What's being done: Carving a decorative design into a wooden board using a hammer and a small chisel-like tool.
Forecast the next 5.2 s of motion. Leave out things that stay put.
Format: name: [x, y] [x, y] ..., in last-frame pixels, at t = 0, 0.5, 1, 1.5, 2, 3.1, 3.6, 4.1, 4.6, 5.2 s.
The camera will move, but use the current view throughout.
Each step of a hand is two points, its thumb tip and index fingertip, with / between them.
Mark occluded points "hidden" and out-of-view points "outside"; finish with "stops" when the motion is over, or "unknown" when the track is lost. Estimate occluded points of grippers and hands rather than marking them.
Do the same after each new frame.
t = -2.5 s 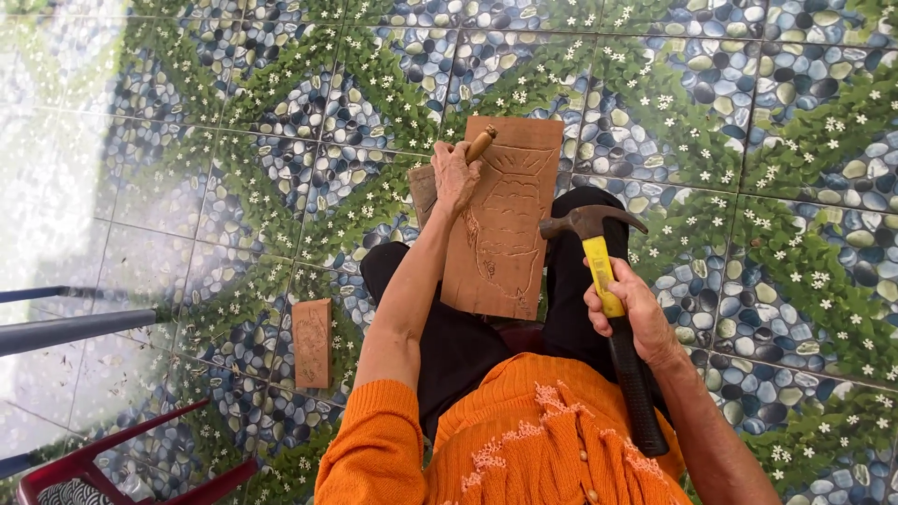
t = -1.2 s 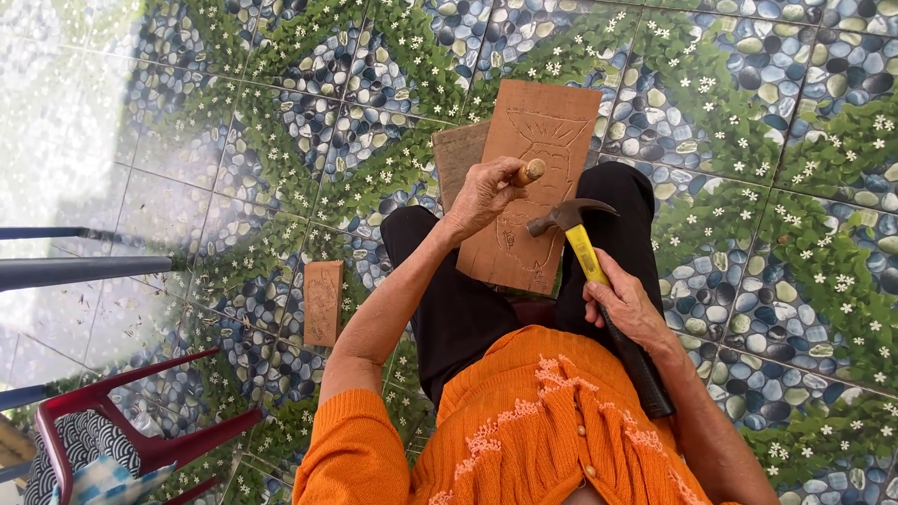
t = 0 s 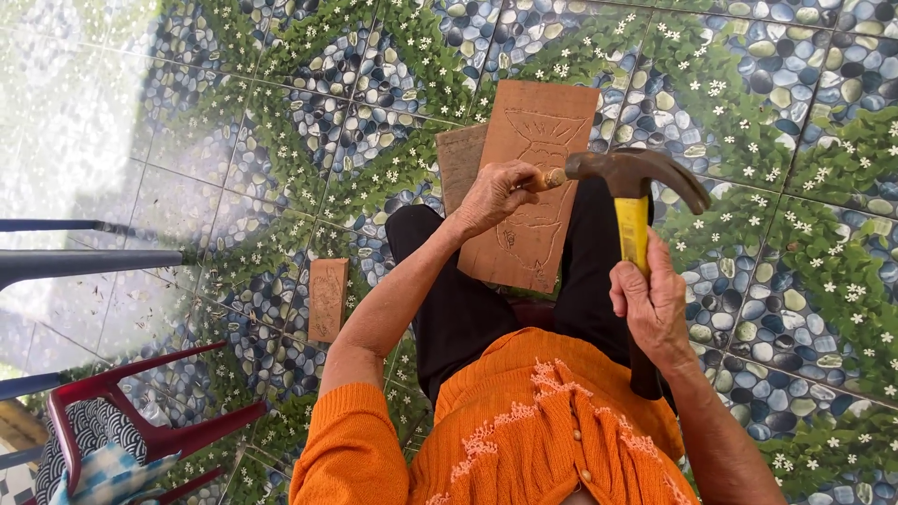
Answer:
claw hammer with yellow and black handle: [634, 252] [659, 257] [659, 255] [680, 243] [637, 247] [654, 254] [636, 253] [655, 251] [673, 241] [649, 254]
right hand: [626, 262]/[629, 228] [652, 267]/[644, 236] [651, 266]/[650, 229] [672, 247]/[664, 216] [629, 251]/[620, 228] [647, 260]/[637, 236] [628, 255]/[621, 232] [649, 254]/[640, 231] [665, 244]/[658, 222] [638, 259]/[629, 237]

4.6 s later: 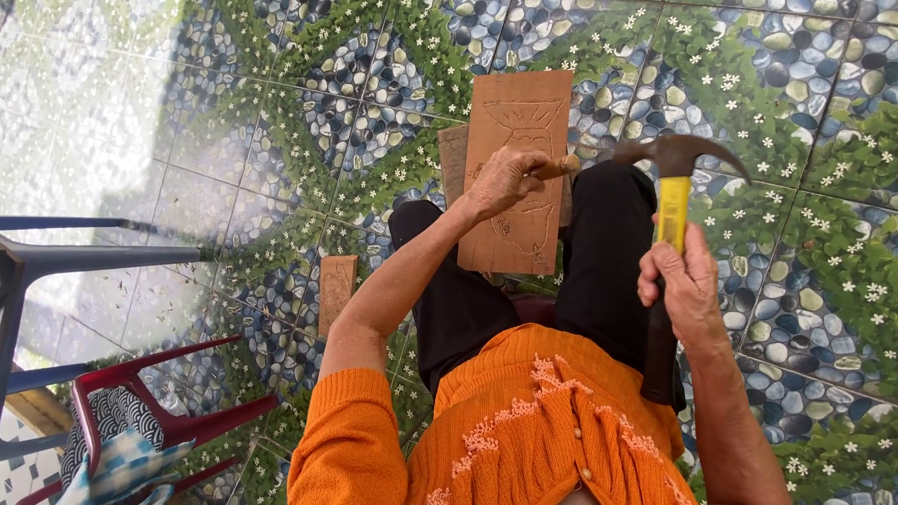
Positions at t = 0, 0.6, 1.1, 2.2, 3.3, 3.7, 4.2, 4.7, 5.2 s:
claw hammer with yellow and black handle: [671, 238] [645, 251] [621, 245] [666, 243] [610, 273] [605, 283] [569, 341] [575, 338] [592, 303]
small chisel with wooden handle: [537, 170] [523, 175] [523, 177] [498, 166] [470, 239] [481, 249] [481, 253] [482, 249] [466, 221]
left hand: [544, 188]/[547, 176] [532, 192]/[533, 181] [533, 193]/[536, 180] [512, 178]/[512, 163] [481, 238]/[479, 232] [493, 248]/[491, 241] [494, 258]/[491, 246] [492, 257]/[494, 245] [473, 209]/[474, 194]
right hand: [661, 241]/[655, 219] [634, 257]/[626, 234] [612, 248]/[605, 226] [654, 246]/[648, 222] [602, 285]/[599, 263] [596, 298]/[599, 269] [560, 345]/[566, 326] [570, 346]/[567, 314] [589, 304]/[581, 322]

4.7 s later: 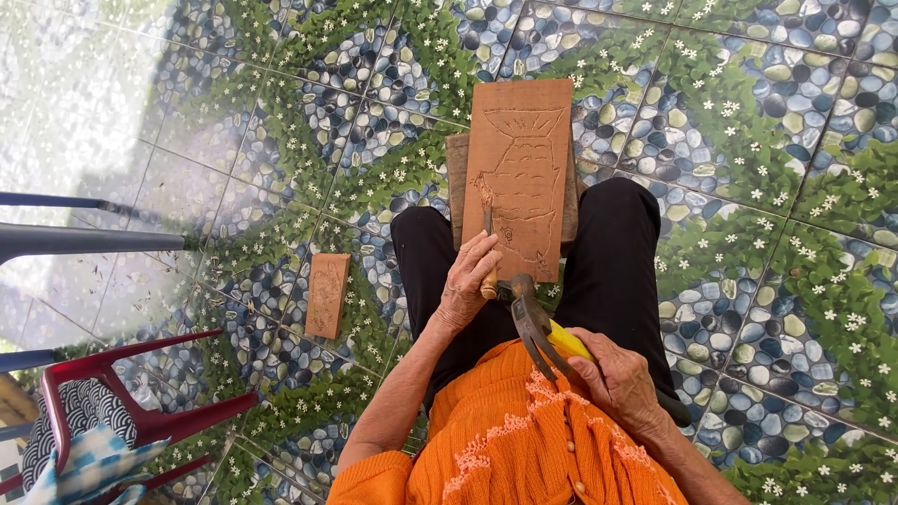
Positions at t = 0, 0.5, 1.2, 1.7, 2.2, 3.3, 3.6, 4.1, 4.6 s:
claw hammer with yellow and black handle: [578, 352] [597, 318] [615, 205] [577, 232] [602, 241] [636, 257] [613, 259] [596, 261] [594, 260]
small chisel with wooden handle: [488, 257] [474, 227] [468, 233] [449, 219] [468, 185] [444, 178] [420, 188] [461, 222] [467, 222]
left hand: [498, 266]/[500, 254] [481, 215]/[483, 201] [466, 239]/[469, 219] [462, 224]/[460, 202] [505, 187]/[477, 172] [461, 178]/[452, 171] [454, 187]/[441, 186] [479, 217]/[465, 209] [484, 219]/[473, 213]
right hand: [574, 361]/[571, 328] [594, 319]/[584, 336] [594, 195]/[596, 197] [561, 229]/[562, 215] [590, 227]/[578, 235] [631, 244]/[614, 249] [605, 245]/[594, 245] [592, 246]/[579, 249] [588, 247]/[575, 252]

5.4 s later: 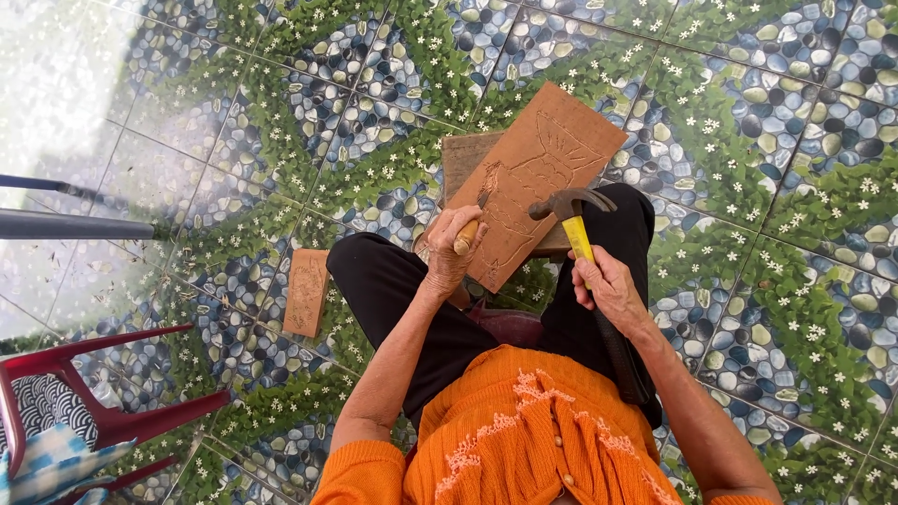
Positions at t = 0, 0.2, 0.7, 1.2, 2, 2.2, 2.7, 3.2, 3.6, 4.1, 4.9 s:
claw hammer with yellow and black handle: [586, 264] [587, 282] [535, 313] [532, 318] [530, 295] [534, 302] [537, 307] [534, 301] [538, 303] [549, 311] [543, 312]
small chisel with wooden handle: [471, 224] [475, 226] [478, 225] [476, 223] [474, 218] [473, 217] [477, 218] [484, 217] [486, 219] [490, 221] [482, 223]
right hand: [579, 257]/[567, 259] [577, 291]/[573, 269] [528, 320]/[528, 303] [525, 321]/[526, 311] [526, 304]/[532, 291] [529, 313]/[533, 297] [533, 313]/[536, 300] [528, 310]/[534, 296] [531, 308]/[538, 294] [545, 315]/[549, 300] [543, 319]/[544, 304]

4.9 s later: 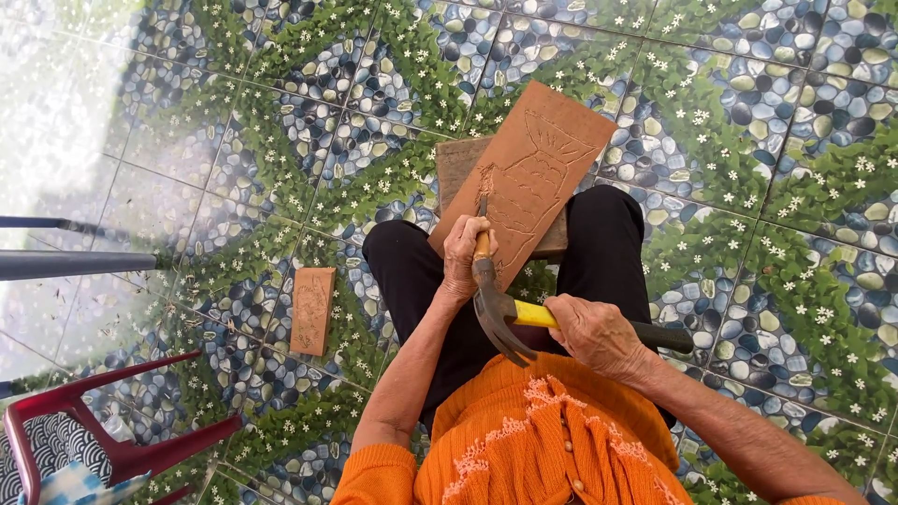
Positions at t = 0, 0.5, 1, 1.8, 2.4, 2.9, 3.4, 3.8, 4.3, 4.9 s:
claw hammer with yellow and black handle: [549, 317] [545, 315] [540, 303] [541, 316] [544, 302] [536, 305] stops
right hand: [549, 324]/[549, 309] [541, 323]/[544, 309] [539, 312]/[545, 300] [538, 323]/[540, 309] [541, 312]/[545, 303] [536, 313]/[541, 302] stops

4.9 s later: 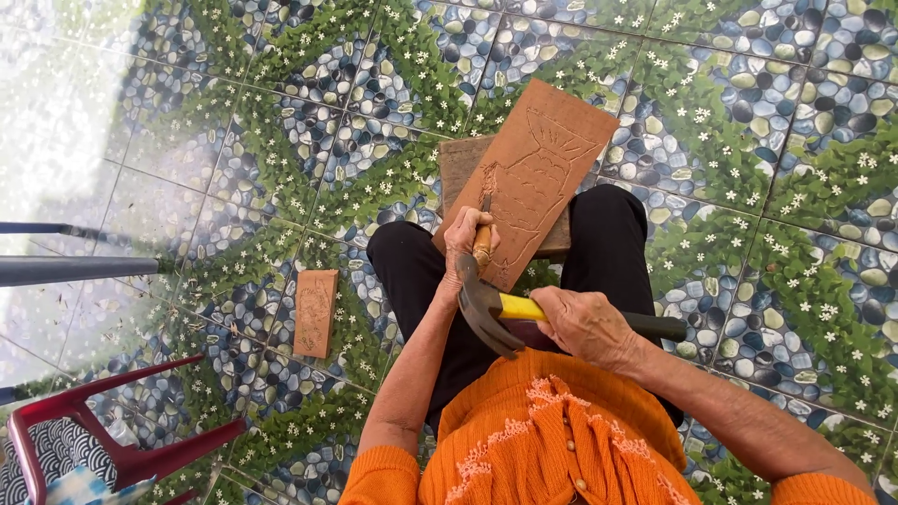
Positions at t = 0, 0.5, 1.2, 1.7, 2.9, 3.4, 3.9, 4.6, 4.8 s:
claw hammer with yellow and black handle: [537, 309] [538, 302] [539, 310] [540, 313] [555, 303] [548, 299] [551, 301] [542, 292] [546, 302]

